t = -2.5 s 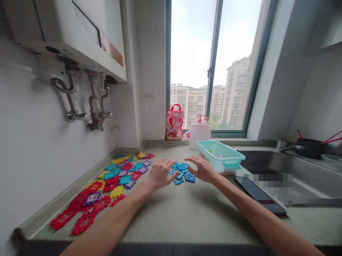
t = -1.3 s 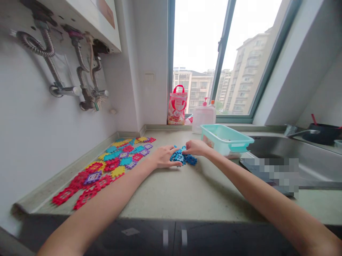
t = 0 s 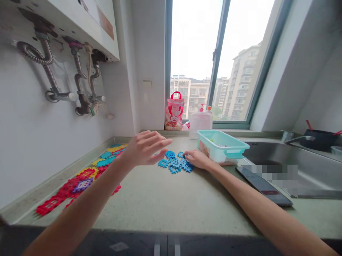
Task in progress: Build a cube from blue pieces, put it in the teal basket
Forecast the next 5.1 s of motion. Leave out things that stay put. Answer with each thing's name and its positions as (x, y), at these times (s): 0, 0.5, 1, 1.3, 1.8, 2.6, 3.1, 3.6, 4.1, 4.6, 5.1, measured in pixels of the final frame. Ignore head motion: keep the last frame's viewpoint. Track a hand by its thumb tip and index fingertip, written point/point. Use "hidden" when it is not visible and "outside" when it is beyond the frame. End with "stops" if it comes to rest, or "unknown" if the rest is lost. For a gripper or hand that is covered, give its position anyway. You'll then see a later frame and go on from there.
bunch of blue building pieces: (176, 164) (176, 164) (176, 164) (176, 164) (176, 164) (176, 164) (176, 164) (176, 164) (181, 163) (172, 170) (167, 169)
dark blue square piece: (182, 155) (185, 155) (188, 156) (189, 156) (190, 158) (189, 165) (192, 161) (190, 157) (188, 161) (184, 164) (186, 154)
right hand: (186, 156)/(183, 157) (187, 157)/(185, 154) (192, 156)/(185, 154) (196, 159)/(186, 151) (190, 160)/(185, 157) (187, 173)/(184, 165) (194, 166)/(189, 159) (188, 159)/(185, 150) (187, 156)/(187, 159) (189, 168)/(181, 161) (188, 159)/(183, 153)

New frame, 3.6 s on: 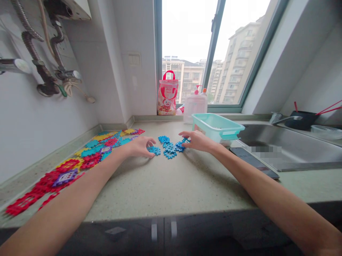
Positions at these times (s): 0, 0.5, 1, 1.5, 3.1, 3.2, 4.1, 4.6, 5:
bunch of blue building pieces: (170, 149) (175, 148) (165, 155) (160, 155) (160, 160) (160, 160) (161, 160) (161, 164) (161, 164)
dark blue square piece: (184, 142) (181, 146) (178, 149) (179, 139) (187, 142) (186, 140) (179, 151) (174, 148) (167, 159)
left hand: (153, 156)/(156, 145) (172, 154)/(175, 147) (164, 160)/(166, 153) (160, 159)/(159, 151) unknown
right hand: (182, 144)/(179, 135) (181, 141)/(180, 144) (183, 153)/(175, 146) (182, 144)/(177, 138) (188, 144)/(184, 138) (188, 143)/(184, 137) (183, 157)/(174, 149) (175, 154)/(168, 146) (168, 166)/(161, 157)

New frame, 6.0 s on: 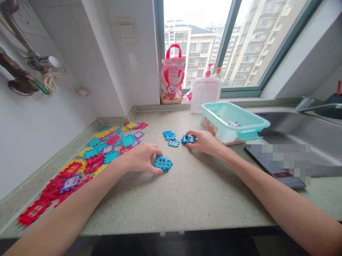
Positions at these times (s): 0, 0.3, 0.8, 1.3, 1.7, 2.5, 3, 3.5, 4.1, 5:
bunch of blue building pieces: (164, 164) (160, 141) (170, 137) (167, 132) (158, 132) (172, 146) (173, 148) (170, 151) (174, 153) (174, 153)
dark blue square piece: (188, 139) (188, 136) (189, 135) (189, 136) (177, 136) (176, 137) hidden hidden hidden hidden
left hand: (162, 172)/(162, 162) (161, 147)/(160, 140) (171, 141)/(170, 134) (168, 137)/(165, 130) (160, 137)/(156, 136) (171, 158)/(169, 150) (172, 159)/(170, 149) (161, 145)/(163, 132) (161, 142)/(167, 142) (166, 149)/(171, 142)
right hand: (188, 143)/(186, 137) (189, 139)/(186, 134) (189, 140)/(187, 134) (188, 141)/(186, 134) (178, 142)/(174, 133) (178, 144)/(171, 134) (174, 159)/(167, 144) (175, 160)/(164, 154) (181, 162)/(172, 138) (183, 156)/(176, 146)

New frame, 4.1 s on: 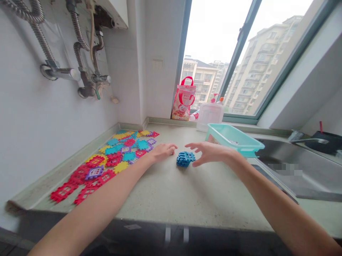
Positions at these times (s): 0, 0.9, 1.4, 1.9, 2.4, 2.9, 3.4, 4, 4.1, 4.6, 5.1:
teal building piece: hidden hidden hidden (152, 147) (152, 149) (156, 147) (167, 150) (169, 151) (170, 151) (165, 151) (166, 143)
light blue square piece: hidden hidden hidden (185, 153) (187, 154) (187, 149) (189, 143) (187, 147) (187, 147) (184, 145) (188, 147)
left hand: (174, 149)/(178, 149) (179, 154)/(182, 150) (190, 164)/(187, 152) (153, 149)/(154, 142) (153, 130)/(152, 131) (155, 152)/(158, 149) (167, 143)/(171, 142) (176, 165)/(181, 151) (174, 163)/(179, 150) (164, 154)/(166, 148) (168, 149)/(165, 143)
right hand: (191, 167)/(183, 146) (193, 162)/(187, 153) (192, 162)/(186, 152) (192, 161)/(186, 146) (190, 161)/(183, 151) (190, 155)/(185, 146) (190, 148)/(190, 144) (188, 162)/(183, 150) (187, 163)/(182, 151) (186, 149)/(183, 143) (190, 152)/(188, 145)

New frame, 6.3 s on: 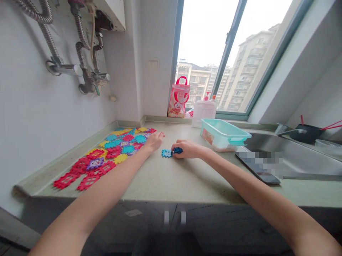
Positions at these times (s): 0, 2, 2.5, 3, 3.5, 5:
bunch of blue building pieces: (177, 150) (224, 132) stops
left hand: (163, 133)/(165, 138) (193, 157)/(189, 141) (194, 153)/(190, 143) (191, 152)/(188, 144) stops
right hand: (174, 156)/(171, 153) (265, 157)/(250, 152) (268, 162)/(254, 162) (258, 162)/(249, 156) (265, 162)/(258, 151) (265, 172)/(257, 153)

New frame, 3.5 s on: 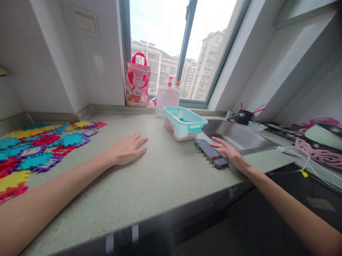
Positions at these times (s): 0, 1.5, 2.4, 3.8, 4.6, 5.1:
red square pieces: outside outside outside outside (117, 184) (139, 147)
left hand: (147, 148)/(147, 139) (146, 149)/(147, 139) (147, 149)/(147, 140) (117, 182)/(120, 152) outside/(136, 195) (120, 177)/(123, 148)
right hand: (217, 148)/(212, 138) (217, 157)/(211, 139) (222, 146)/(212, 145) (144, 138)/(141, 136) (149, 134)/(146, 131) (153, 126)/(150, 129)

